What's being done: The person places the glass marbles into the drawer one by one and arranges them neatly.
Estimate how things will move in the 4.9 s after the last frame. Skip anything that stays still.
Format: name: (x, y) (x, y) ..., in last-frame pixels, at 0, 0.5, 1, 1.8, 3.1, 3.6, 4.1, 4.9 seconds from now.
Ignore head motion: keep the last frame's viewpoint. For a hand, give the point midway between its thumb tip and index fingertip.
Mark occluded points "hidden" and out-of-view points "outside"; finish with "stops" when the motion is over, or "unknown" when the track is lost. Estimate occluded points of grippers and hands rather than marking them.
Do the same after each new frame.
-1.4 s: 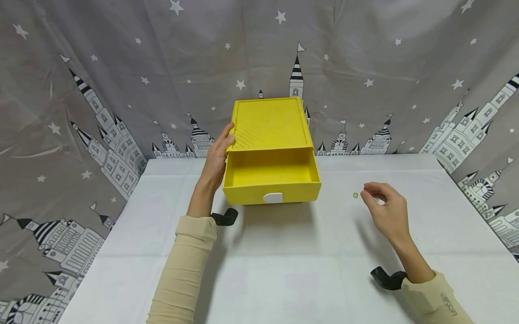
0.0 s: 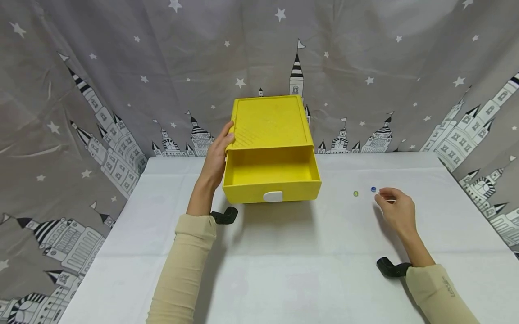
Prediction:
clear gray glass marble: hidden hidden hidden hidden (372, 202) (370, 201) (368, 191) (363, 188)
right hand: (368, 194) (369, 197) (367, 198) (368, 199) (363, 203) (361, 201) (357, 192) (352, 189)

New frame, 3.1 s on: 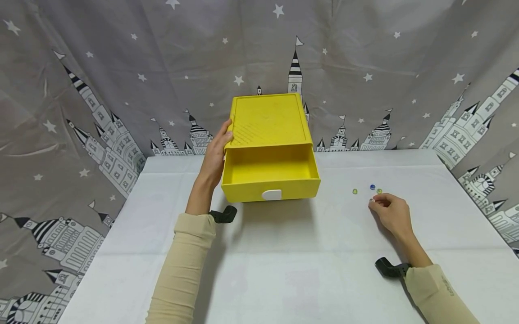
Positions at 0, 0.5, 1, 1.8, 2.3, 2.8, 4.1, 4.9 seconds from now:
clear gray glass marble: (371, 200) (369, 198) (367, 189) (362, 187) (348, 181) (330, 172) hidden hidden
right hand: (363, 201) (360, 199) (356, 190) (351, 187) (338, 182) (321, 174) (302, 165) (306, 171)

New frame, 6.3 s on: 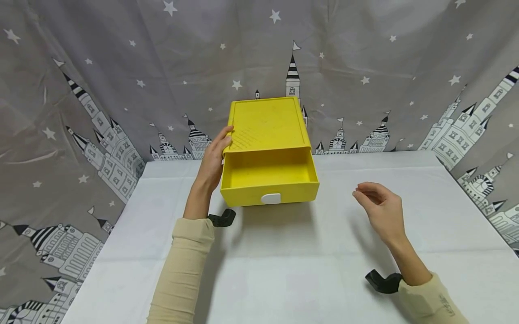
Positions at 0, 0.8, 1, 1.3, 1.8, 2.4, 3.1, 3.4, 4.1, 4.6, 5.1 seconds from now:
right hand: (345, 190) (364, 194) (368, 194) (371, 193) (369, 191) (369, 190) (368, 193) stops

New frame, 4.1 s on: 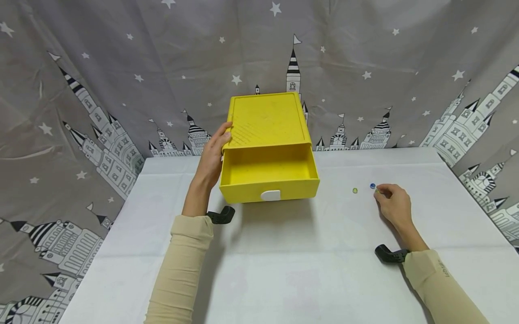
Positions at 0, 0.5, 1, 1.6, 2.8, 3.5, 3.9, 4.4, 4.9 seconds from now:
yellow-green glass marble: hidden hidden hidden hidden (367, 182) (350, 177) (333, 170) (312, 167) (304, 176)
right hand: (367, 191) (367, 190) (367, 192) (369, 191) (356, 182) (338, 179) (321, 173) (300, 169) (302, 169)

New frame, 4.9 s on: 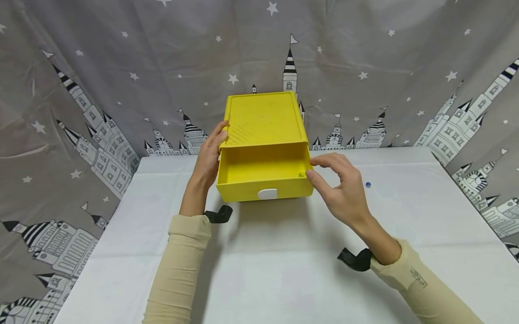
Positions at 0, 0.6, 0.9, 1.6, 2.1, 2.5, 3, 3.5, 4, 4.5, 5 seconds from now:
right hand: (299, 168) (309, 169) (321, 172) (347, 175) (358, 177) (361, 181) (359, 184) stops

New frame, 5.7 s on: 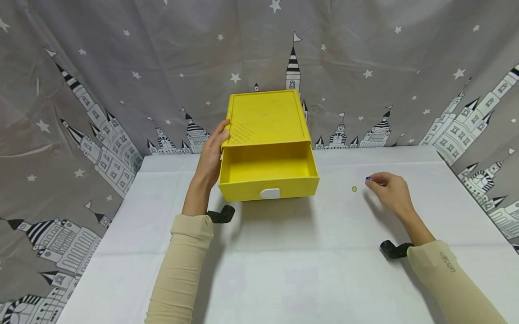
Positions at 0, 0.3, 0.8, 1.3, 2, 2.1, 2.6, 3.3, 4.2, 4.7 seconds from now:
blue glass marble: (368, 178) (364, 174) (359, 172) (344, 170) (312, 162) (308, 165) (268, 176) hidden hidden hidden
right hand: (358, 179) (354, 176) (348, 174) (333, 173) (302, 165) (301, 164) (310, 163) (325, 169) (348, 166) (346, 176)

